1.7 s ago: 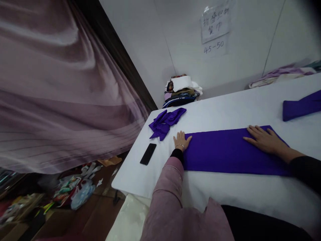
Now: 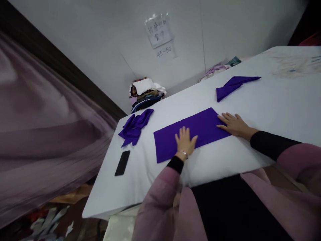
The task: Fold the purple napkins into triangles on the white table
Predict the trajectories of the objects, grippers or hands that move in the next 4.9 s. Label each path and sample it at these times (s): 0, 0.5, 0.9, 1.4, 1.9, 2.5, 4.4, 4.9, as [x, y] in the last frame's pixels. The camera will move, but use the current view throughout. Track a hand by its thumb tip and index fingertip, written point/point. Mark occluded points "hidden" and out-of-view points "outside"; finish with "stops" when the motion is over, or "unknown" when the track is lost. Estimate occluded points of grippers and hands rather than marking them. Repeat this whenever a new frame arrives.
left hand: [196, 136]/[188, 128] [201, 136]/[192, 129] [155, 158]/[148, 155] [171, 144]/[164, 138] [173, 130]/[167, 126] [172, 129]/[167, 127] [158, 157]/[150, 153] [173, 139]/[166, 134]

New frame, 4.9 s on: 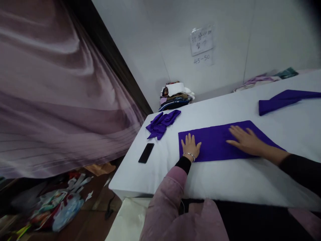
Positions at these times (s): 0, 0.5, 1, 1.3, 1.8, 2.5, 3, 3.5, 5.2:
left hand: [200, 142]/[193, 136] [200, 136]/[192, 132] [199, 136]/[192, 132] [198, 136]/[192, 131] [199, 136]/[192, 131] [207, 133]/[197, 128] [218, 145]/[208, 137] [180, 151]/[174, 145] [189, 137]/[184, 133]
right hand: [229, 142]/[228, 131] [204, 138]/[203, 131] [227, 136]/[226, 125] [238, 145]/[234, 132] [218, 147]/[214, 133] [259, 145]/[262, 134] [262, 146]/[263, 134] [268, 150]/[256, 146] [250, 121]/[252, 123]

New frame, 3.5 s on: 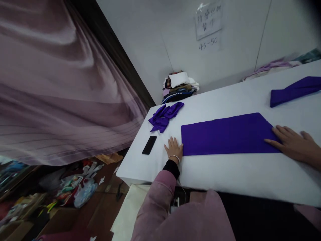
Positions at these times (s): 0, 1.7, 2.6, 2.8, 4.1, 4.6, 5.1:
left hand: [182, 143]/[175, 138] [191, 130]/[186, 126] [191, 130]/[186, 126] [192, 130]/[186, 126] [191, 129]/[185, 125] [231, 142]/[225, 131] [182, 148]/[180, 142]
right hand: [275, 144]/[262, 139] [258, 113]/[259, 115] [258, 111]/[257, 110] [234, 121]/[232, 114] [258, 141]/[261, 128] stops

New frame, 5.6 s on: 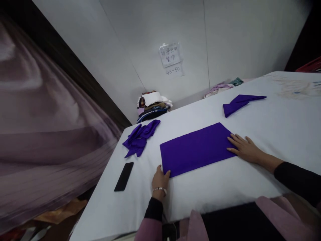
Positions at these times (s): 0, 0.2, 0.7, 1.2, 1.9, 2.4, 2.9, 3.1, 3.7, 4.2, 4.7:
purple napkin: [197, 149] [198, 149] [211, 142] [214, 139] [215, 141] [216, 140] stops
left hand: [168, 171]/[160, 165] [166, 171]/[162, 165] [186, 144]/[179, 136] [235, 149]/[233, 139] [213, 161]/[216, 153] [211, 160]/[215, 155] [208, 162]/[211, 156] [208, 164]/[211, 159] [202, 144]/[203, 140] [201, 136]/[197, 131] [195, 127]/[188, 125]
right hand: [228, 149]/[226, 138] [228, 149]/[226, 138] [194, 158]/[190, 141] [233, 144]/[231, 145] [241, 144]/[237, 136] [247, 144]/[241, 140] [251, 140]/[246, 137] [240, 157]/[232, 148] [219, 171]/[209, 155] [212, 180]/[202, 158] [212, 180]/[202, 158]

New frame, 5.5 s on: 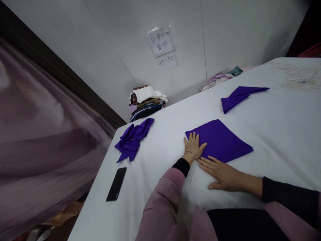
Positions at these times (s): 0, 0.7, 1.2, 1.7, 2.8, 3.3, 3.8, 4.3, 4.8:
left hand: [207, 144]/[199, 135] [190, 125]/[184, 122] [204, 139]/[200, 132] [206, 142]/[196, 134] [206, 142]/[196, 134] [211, 144]/[203, 134] [222, 154]/[210, 141] [223, 155]/[214, 140] unknown
right hand: [210, 189]/[198, 164] [210, 189]/[197, 164] [210, 190]/[197, 164] [211, 188]/[197, 164] [210, 143]/[209, 132] [209, 155]/[207, 141] [223, 145]/[224, 134] [223, 139]/[226, 126] [225, 146]/[225, 135]

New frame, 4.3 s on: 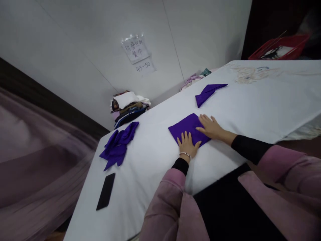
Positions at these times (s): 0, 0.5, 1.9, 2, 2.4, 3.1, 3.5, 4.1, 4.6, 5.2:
purple napkin: [194, 132] [194, 132] [194, 132] [194, 132] [194, 132] [194, 132] [194, 132] [191, 132] [173, 145] [171, 147]
right hand: [198, 128]/[199, 118] [202, 135]/[201, 126] [193, 172]/[182, 155] [193, 172]/[181, 154] [192, 171]/[181, 152] [194, 164]/[183, 149] [219, 146]/[211, 136] [213, 134]/[210, 133] [204, 135]/[200, 132] [190, 141]/[185, 135]

